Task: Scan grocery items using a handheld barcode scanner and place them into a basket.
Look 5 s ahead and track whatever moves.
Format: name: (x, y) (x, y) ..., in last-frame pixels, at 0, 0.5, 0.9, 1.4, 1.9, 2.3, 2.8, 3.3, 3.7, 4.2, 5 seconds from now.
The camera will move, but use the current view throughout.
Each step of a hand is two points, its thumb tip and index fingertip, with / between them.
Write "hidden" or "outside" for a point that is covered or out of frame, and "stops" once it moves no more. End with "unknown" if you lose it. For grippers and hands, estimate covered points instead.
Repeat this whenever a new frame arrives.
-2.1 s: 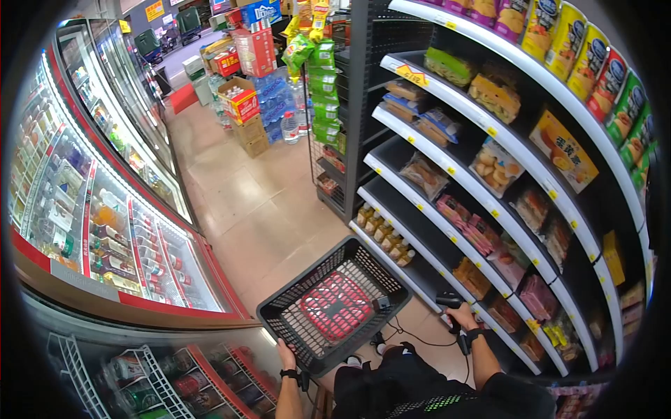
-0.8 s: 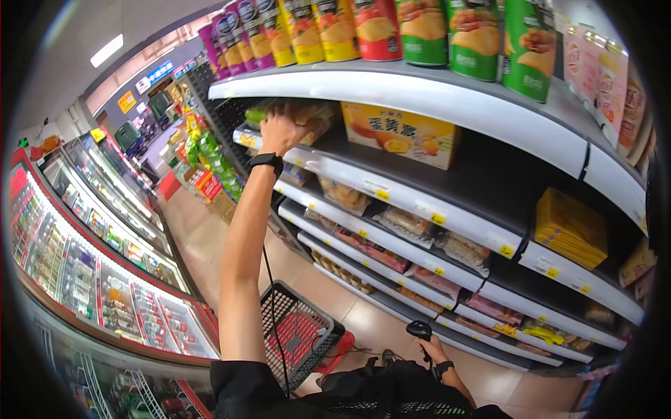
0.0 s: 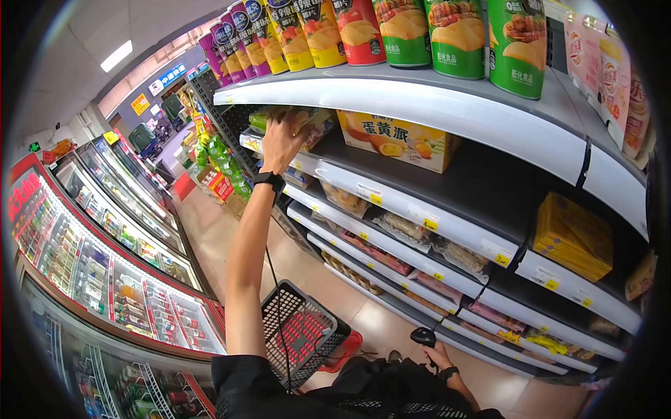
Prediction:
black handheld barcode scanner: (424, 338) (417, 340) (402, 328) (323, 299) (294, 311) (303, 306) (306, 322) (312, 333) (317, 329) (319, 327) (301, 316)
yellow snack bag: (307, 126) (305, 124) (242, 227) (251, 290) (259, 292) (283, 295) (287, 299) (290, 307) (292, 307) (295, 308) (277, 311)
left hand: (310, 127)/(298, 106) (302, 141)/(298, 114) (235, 251)/(226, 233) (237, 313)/(251, 299) (243, 316)/(253, 301) (262, 315)/(276, 300) (266, 321)/(281, 307) (267, 327)/(282, 312) (268, 328)/(283, 314) (268, 327)/(285, 313) (254, 326)/(268, 316)
right hand: (422, 347)/(424, 348) (416, 351)/(418, 350) (401, 341)/(403, 332) (326, 322)/(319, 302) (294, 328)/(295, 320) (304, 323)/(307, 320) (309, 341)/(308, 328) (317, 350)/(314, 338) (323, 348)/(319, 333) (326, 346)/(320, 331) (306, 334)/(302, 318)

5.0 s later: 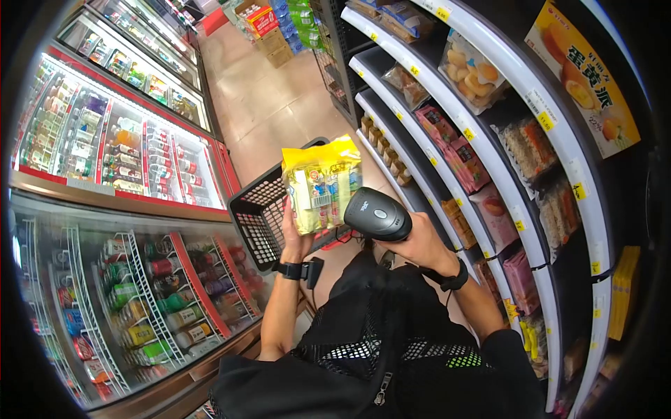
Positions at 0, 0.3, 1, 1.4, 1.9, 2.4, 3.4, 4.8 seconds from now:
black handheld barcode scanner: (377, 215) (383, 199) (394, 210) (405, 204) (417, 215) (426, 211) (356, 156) (370, 177)
green snack bag: outside outside outside outside outside outside (287, 91) (308, 184)
left hand: (285, 200)/(306, 188) (300, 192)/(300, 190) (327, 181)/(310, 185) (325, 118)/(323, 127) outside outside (274, 115)/(291, 102) (296, 191)/(298, 193)
right hand: (378, 244)/(378, 218) (378, 226)/(382, 204) (387, 227)/(390, 215) (394, 221)/(401, 209) (402, 233)/(415, 220) (411, 229)/(426, 212) (347, 182)/(352, 156) (363, 196)/(368, 183)

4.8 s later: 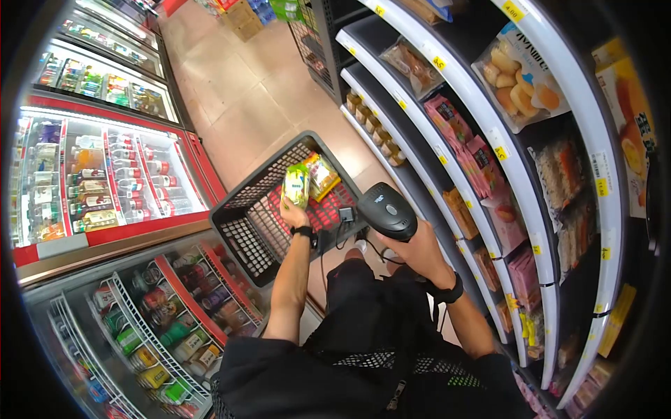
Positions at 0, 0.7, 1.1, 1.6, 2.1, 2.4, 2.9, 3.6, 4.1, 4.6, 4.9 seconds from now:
black handheld barcode scanner: (388, 212) (405, 225) (406, 223) (401, 227) (404, 232) (411, 231) (418, 224) (462, 249) (492, 270) (500, 277) (496, 282)
green snack bag: (297, 185) (314, 187) (312, 175) stops
left hand: (284, 196)/(286, 196) (319, 189)/(290, 201) (309, 173)/(296, 182) (310, 173)/(298, 175) (285, 168)/(302, 178) (285, 166)/(304, 168) (284, 166)/(298, 169) unknown
right hand: (381, 237)/(385, 219) (398, 246)/(402, 229) (398, 245)/(402, 232) (392, 248)/(399, 231) (393, 251)/(401, 236) (399, 250)/(404, 239) (406, 243)/(413, 228) (445, 270)/(455, 254) (475, 289)/(488, 268) (485, 297)/(495, 274) (483, 301)/(493, 278)

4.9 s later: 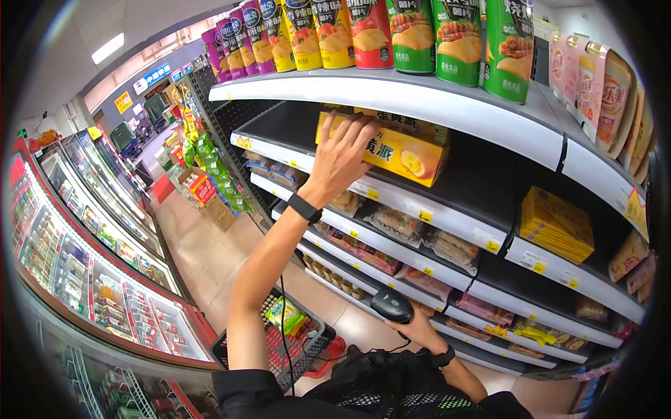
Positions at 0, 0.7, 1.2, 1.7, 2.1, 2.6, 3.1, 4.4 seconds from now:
black handheld barcode scanner: (392, 307) (392, 317) (340, 330) (315, 320) (316, 328) (328, 332) (329, 343) (312, 341)
yellow custard pie box: (381, 149) (293, 281) (285, 324) (244, 331) (257, 347) (274, 346) (258, 334) (258, 334)
left hand: (366, 160)/(377, 124) (265, 283)/(286, 280) (258, 323)/(277, 316) (234, 328)/(240, 333) (260, 346)/(241, 344) (279, 344)/(261, 346) (262, 339)/(254, 326) (264, 339)/(255, 327)
right hand: (387, 324)/(392, 307) (391, 339)/(387, 317) (347, 344)/(336, 323) (314, 338)/(314, 324) (312, 344)/(314, 330) (323, 345)/(327, 335) (323, 354)/(326, 346) (309, 352)/(313, 343)

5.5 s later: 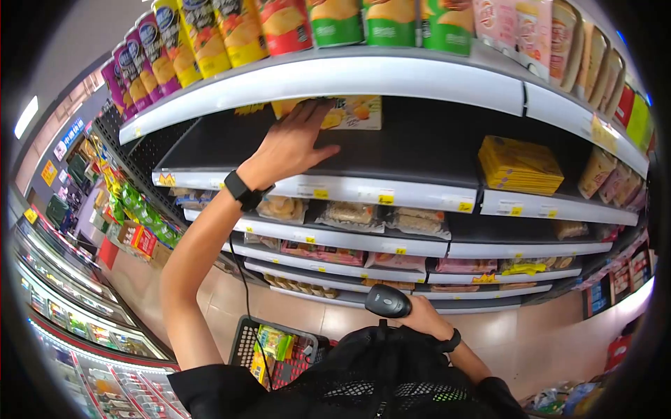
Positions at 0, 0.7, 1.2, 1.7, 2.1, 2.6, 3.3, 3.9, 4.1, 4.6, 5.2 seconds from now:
black handheld barcode scanner: (388, 302) (407, 295) (388, 312) (285, 352) (265, 363) (303, 353) (317, 369) (364, 352) (381, 352) (397, 348) (390, 350)
dark gray plastic shopping basket: (275, 354) (275, 354) (275, 354) (275, 354) (275, 354) (275, 354) (275, 354) (272, 372) stops
yellow custard pie box: (330, 112) (330, 123) (276, 213) (241, 368) (242, 386) (239, 381) (250, 373) (261, 376) stops
left hand: (335, 140)/(328, 109) (314, 139)/(306, 104) (225, 227)/(202, 225) (215, 367)/(225, 364) (218, 385)/(232, 383) (246, 380)/(232, 370) (254, 373)/(238, 367) (310, 393)/(301, 389) (302, 394)/(300, 390) (304, 394)/(298, 389) (317, 392)/(302, 390)
right hand: (391, 319)/(391, 299) (411, 310)/(409, 294) (395, 329)/(390, 314) (299, 361)/(277, 346) (275, 367)/(260, 357) (313, 361)/(304, 350) (325, 375)/(314, 363) (372, 363)/(364, 351) (392, 361)/(383, 350) (408, 359)/(399, 347) (398, 361)/(393, 348)

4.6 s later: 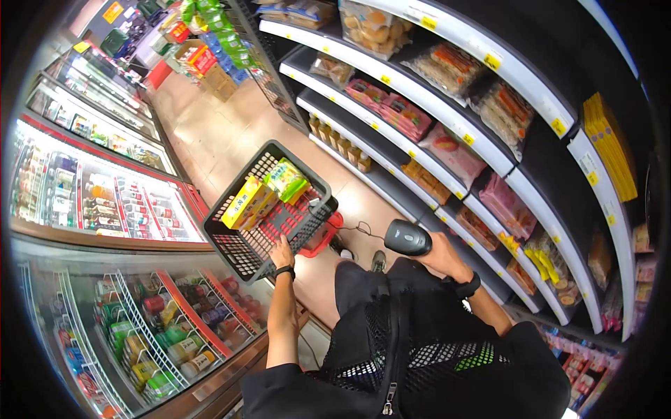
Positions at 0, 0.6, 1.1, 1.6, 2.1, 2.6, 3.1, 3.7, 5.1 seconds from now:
left hand: (285, 246)/(283, 238) (298, 251)/(286, 241) (297, 250)/(286, 240) (300, 253)/(286, 241) (301, 253)/(286, 240) (301, 252)/(286, 242) (301, 249)/(285, 241) (297, 248)/(287, 240) (292, 249)/(291, 248)

